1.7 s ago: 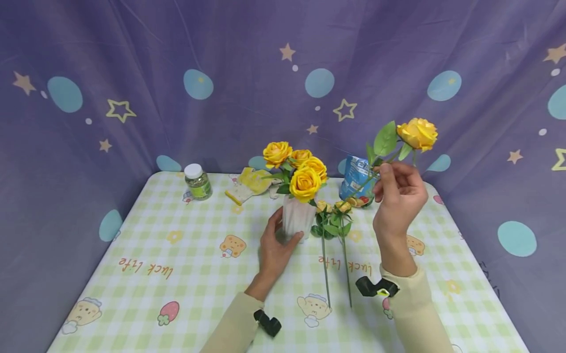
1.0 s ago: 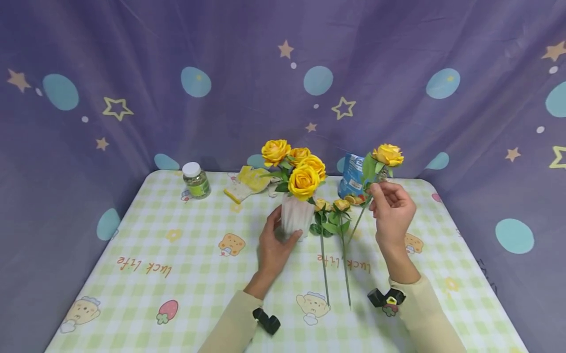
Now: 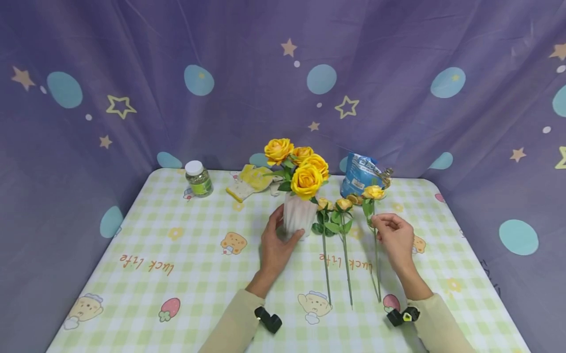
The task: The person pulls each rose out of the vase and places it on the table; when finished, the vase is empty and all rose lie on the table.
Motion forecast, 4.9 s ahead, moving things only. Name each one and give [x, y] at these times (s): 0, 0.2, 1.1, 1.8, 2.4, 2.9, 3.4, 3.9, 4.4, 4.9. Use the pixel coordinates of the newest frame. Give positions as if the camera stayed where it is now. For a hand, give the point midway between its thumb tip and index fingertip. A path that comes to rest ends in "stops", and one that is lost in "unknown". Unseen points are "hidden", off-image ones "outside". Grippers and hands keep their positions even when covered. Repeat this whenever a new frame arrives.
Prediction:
yellow rose with green stem: [374, 193] [370, 198] [361, 206] stops
right hand: [367, 217] [364, 221] [358, 230] [361, 228] [364, 217] [361, 212] [360, 211] [334, 214] [316, 209] [308, 199]

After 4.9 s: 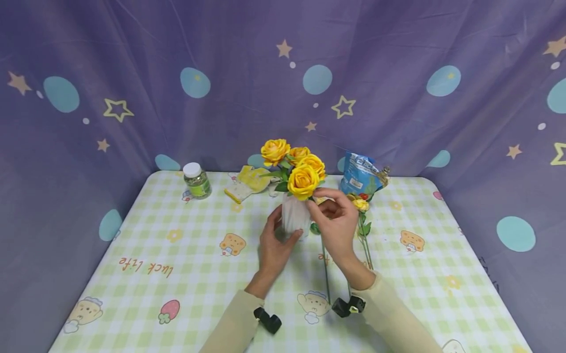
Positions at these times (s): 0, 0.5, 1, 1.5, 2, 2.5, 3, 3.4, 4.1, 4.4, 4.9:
yellow rose with green stem: [302, 181] [301, 182] [300, 181] [302, 178] [310, 171] [343, 157] [376, 144] [400, 138] [470, 124] [478, 117] [448, 117]
right hand: [305, 199] [301, 196] [299, 193] [303, 190] [308, 187] [325, 173] [347, 161] [365, 152] [410, 146] [420, 145] [408, 150]

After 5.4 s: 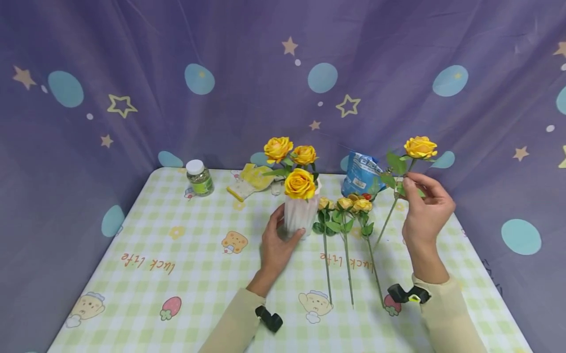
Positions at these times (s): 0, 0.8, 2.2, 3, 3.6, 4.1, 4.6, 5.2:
yellow rose with green stem: [421, 148] [402, 184] [379, 211] stops
right hand: [400, 176] [396, 207] [376, 229] [386, 227] [390, 216] [386, 212] [386, 210] [359, 201]

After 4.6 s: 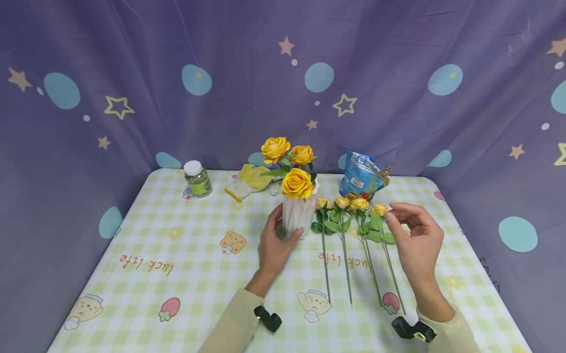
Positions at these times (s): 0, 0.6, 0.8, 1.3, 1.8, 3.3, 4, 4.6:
yellow rose with green stem: [297, 184] [297, 184] [297, 184] [297, 184] [297, 184] [291, 183] [296, 178] [318, 170]
right hand: [383, 209] [356, 201] [344, 200] [324, 193] [310, 184] [299, 177] [301, 175] [320, 167]

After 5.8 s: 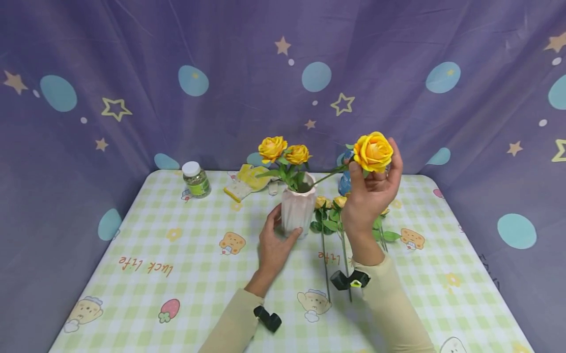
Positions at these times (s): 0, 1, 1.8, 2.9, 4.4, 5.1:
yellow rose with green stem: [373, 152] [421, 141] [430, 136] [443, 143] [436, 152] [403, 174]
right hand: [364, 149] [401, 144] [408, 139] [423, 143] [421, 169] [397, 189]

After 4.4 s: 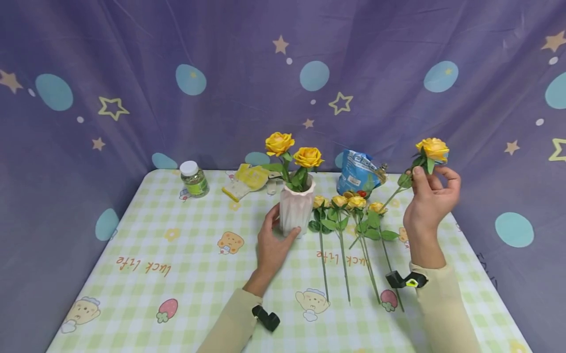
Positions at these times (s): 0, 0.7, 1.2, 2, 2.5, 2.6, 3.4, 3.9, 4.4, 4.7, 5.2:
yellow rose with green stem: [433, 151] [401, 173] [399, 193] [393, 206] stops
right hand: [419, 168] [395, 188] [395, 205] [392, 219] [396, 216] [398, 215] [404, 195] [392, 191] [364, 189] [346, 186] [322, 175]

